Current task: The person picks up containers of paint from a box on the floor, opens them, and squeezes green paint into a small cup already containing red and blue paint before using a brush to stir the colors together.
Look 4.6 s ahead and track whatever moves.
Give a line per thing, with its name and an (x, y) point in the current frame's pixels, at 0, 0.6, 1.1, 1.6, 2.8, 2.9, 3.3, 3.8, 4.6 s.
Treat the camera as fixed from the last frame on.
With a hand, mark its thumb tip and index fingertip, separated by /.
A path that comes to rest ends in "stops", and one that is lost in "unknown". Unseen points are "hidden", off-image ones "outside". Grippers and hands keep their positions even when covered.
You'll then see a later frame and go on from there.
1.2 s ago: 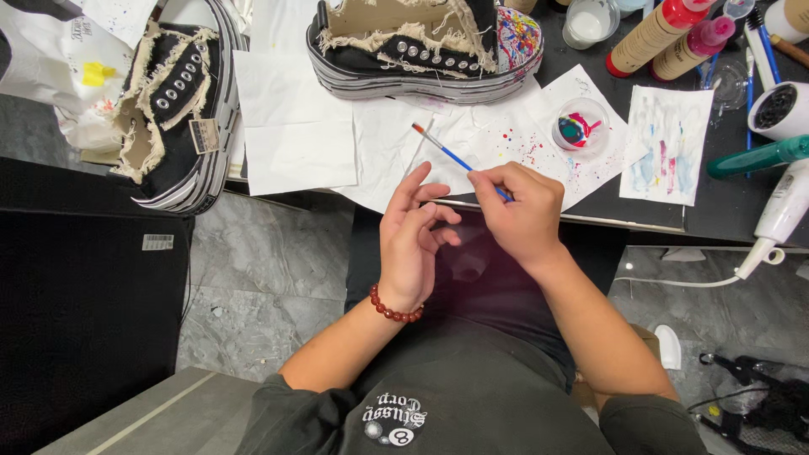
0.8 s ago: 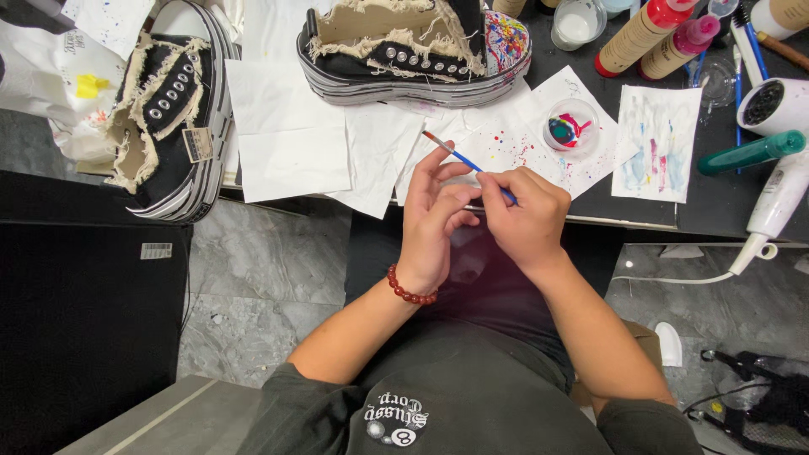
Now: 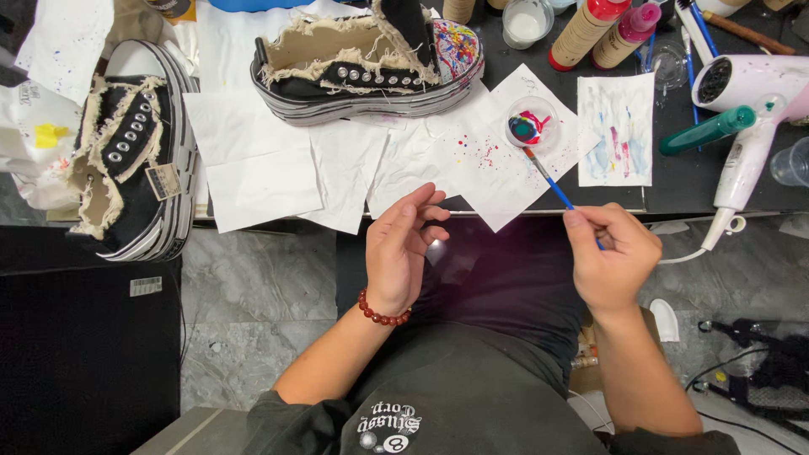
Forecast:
blue-handled paintbrush: (561, 196) (655, 126) (626, 125) (623, 129) (367, 153) (366, 153) (358, 139) (361, 145) (352, 144)
left hand: (406, 205)/(430, 184) (525, 161)/(519, 151) (529, 165)/(523, 146) (530, 170)/(520, 148) (325, 180)/(345, 142) (319, 178)/(340, 138) (320, 170)/(333, 143) (320, 172)/(328, 140) (333, 199)/(329, 178)
right hand: (570, 210)/(574, 211) (671, 139)/(679, 132) (645, 135)/(655, 129) (645, 143)/(653, 133) (385, 162)/(390, 166) (383, 161)/(389, 165) (380, 140)/(389, 144) (379, 152)/(385, 155) (366, 156)/(375, 161)

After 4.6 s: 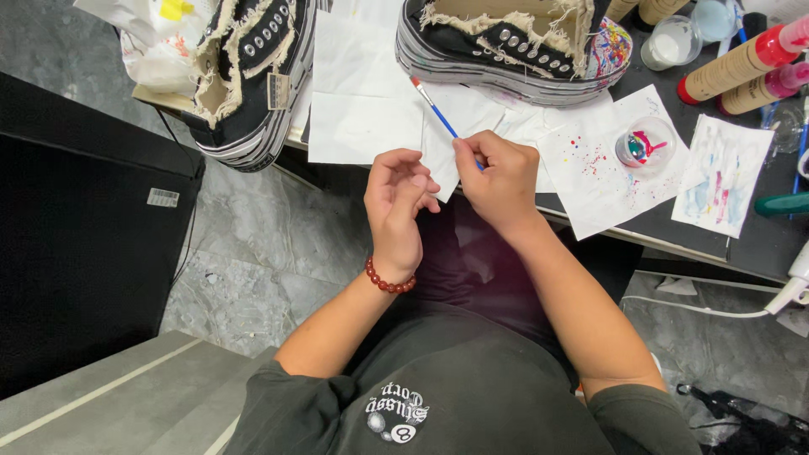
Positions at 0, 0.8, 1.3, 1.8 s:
blue-handled paintbrush: (447, 126) (614, 255) (607, 268) (583, 252)
black sneaker with paint-splattered toe: (513, 53) (490, 41) (474, 2) hidden
left hand: (420, 178)/(418, 155) (471, 35)/(472, 11) outside unknown
right hand: (458, 142)/(465, 149) (619, 275)/(613, 276) (608, 283)/(603, 281) (587, 263)/(583, 259)

